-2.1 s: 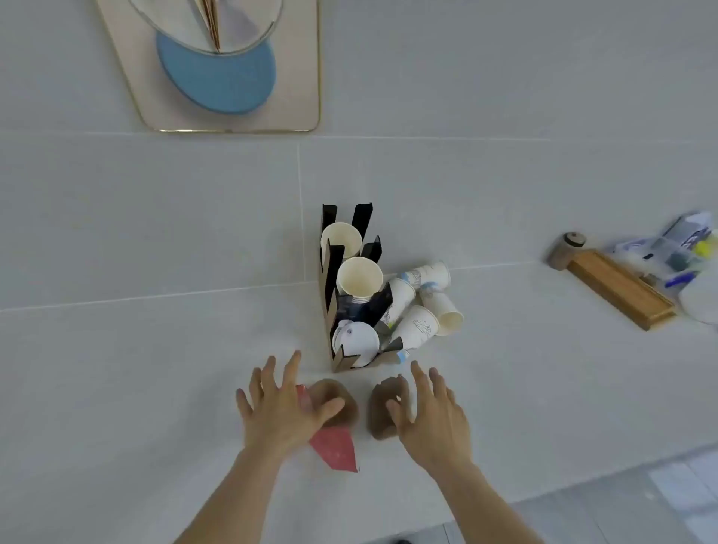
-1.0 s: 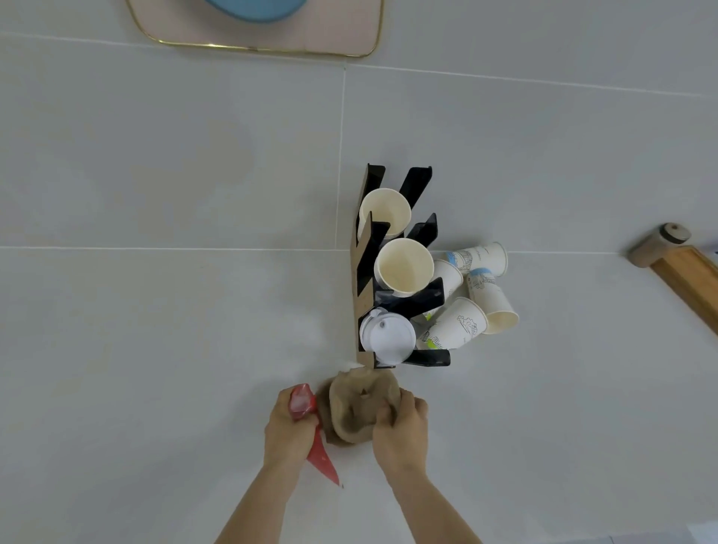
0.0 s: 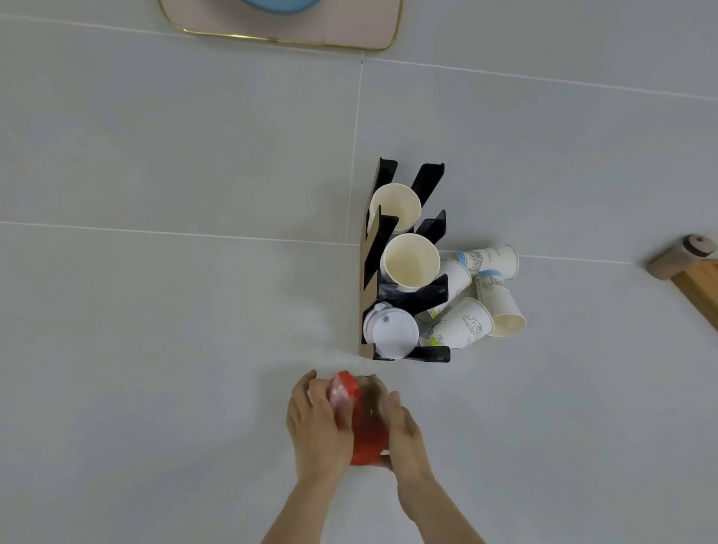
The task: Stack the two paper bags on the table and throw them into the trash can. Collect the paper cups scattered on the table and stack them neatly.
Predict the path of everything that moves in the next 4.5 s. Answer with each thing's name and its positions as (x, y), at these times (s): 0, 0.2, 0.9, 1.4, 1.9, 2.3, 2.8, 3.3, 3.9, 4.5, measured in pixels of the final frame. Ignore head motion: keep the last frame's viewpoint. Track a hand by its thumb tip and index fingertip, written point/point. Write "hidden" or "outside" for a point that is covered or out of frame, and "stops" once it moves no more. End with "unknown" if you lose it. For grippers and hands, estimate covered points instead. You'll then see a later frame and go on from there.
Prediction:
red paper bag: (359, 421) (361, 441) (209, 498) outside outside outside outside hidden hidden hidden
brown pulp cup tray: (370, 402) (357, 398) (189, 470) outside outside outside outside hidden hidden hidden
left hand: (343, 399)/(331, 389) (353, 427)/(347, 411) (155, 501)/(124, 509) outside outside outside outside (253, 457)/(232, 393) (477, 423)/(457, 372) (489, 356)/(468, 303)
right hand: (387, 395)/(373, 401) (366, 421)/(372, 405) (193, 496)/(199, 468) outside outside outside outside (294, 452)/(304, 393) (487, 390)/(488, 374) (490, 331)/(487, 323)

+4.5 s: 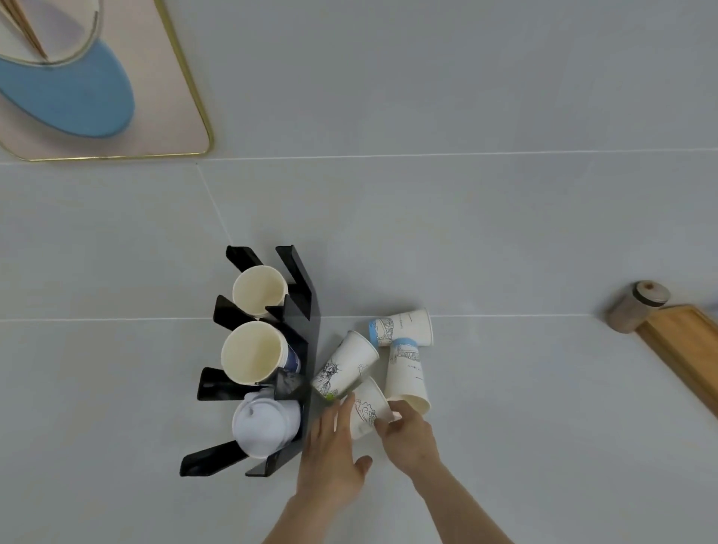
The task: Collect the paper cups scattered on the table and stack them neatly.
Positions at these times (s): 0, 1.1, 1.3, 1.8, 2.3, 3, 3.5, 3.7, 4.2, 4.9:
white paper cup with green and blue base: (366, 408) (360, 412) (359, 411) (359, 423) (355, 423) (358, 415) (355, 415) (355, 415) (357, 403) (361, 411)
white paper cup with blue base: (406, 376) (423, 376) (398, 350) (362, 408) (358, 411) (359, 412) hidden hidden hidden hidden
white paper cup with dark drawing: (344, 365) (344, 365) (344, 365) (344, 365) (344, 365) (375, 355) (357, 391) (358, 389) (358, 386) hidden
white paper cup with blue base: (401, 329) (401, 329) (401, 329) (401, 329) (401, 329) (401, 329) (401, 329) (401, 329) (401, 329) (375, 359)
left hand: (370, 450)/(348, 387) (385, 443)/(337, 374) (383, 437)/(336, 372) (392, 449)/(337, 368) (379, 441)/(342, 379) (380, 432)/(340, 374) (382, 420)/(333, 359) (376, 419)/(339, 365) stops
right hand: (378, 418)/(384, 405) (455, 363)/(446, 354) (437, 340)/(420, 331) (376, 392)/(367, 373) (370, 362)/(374, 341) (392, 334)/(410, 346) (361, 404)/(367, 372) (361, 403)/(370, 361) (428, 353)/(430, 352) (380, 346)/(405, 344)

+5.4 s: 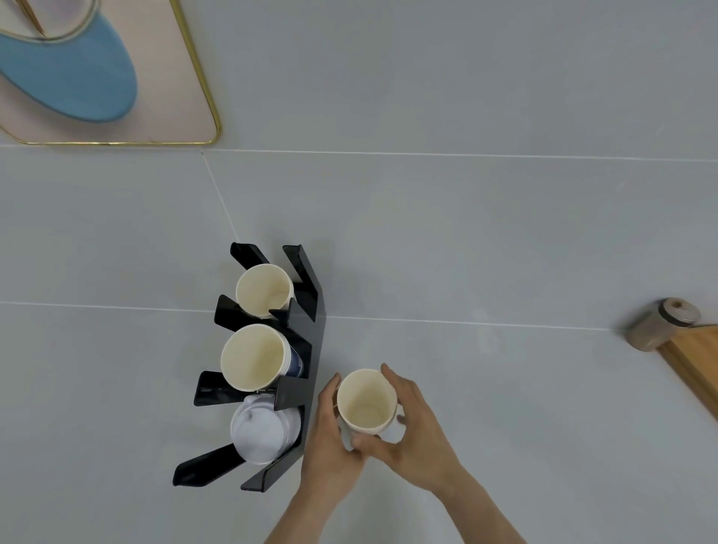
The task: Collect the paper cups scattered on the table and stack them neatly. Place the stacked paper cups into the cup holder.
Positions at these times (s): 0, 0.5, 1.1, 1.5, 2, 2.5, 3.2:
white paper cup with green and blue base: (361, 433) (368, 433) (373, 382) (277, 278) (233, 294) hidden hidden
white paper cup with blue base: (367, 402) (370, 402) (365, 351) (203, 208) (169, 237) (195, 270) (205, 280)
left hand: (380, 441)/(345, 378) (359, 432)/(347, 387) (345, 332)/(346, 324) (229, 204)/(239, 204) (197, 236)/(205, 234) (226, 281)/(221, 273) (225, 276)/(231, 276)
right hand: (354, 434)/(380, 367) (371, 409)/(385, 388) (421, 337)/(406, 331) (315, 210)/(307, 210) (265, 246)/(262, 247) (276, 276)/(273, 271) (281, 284)/(296, 277)

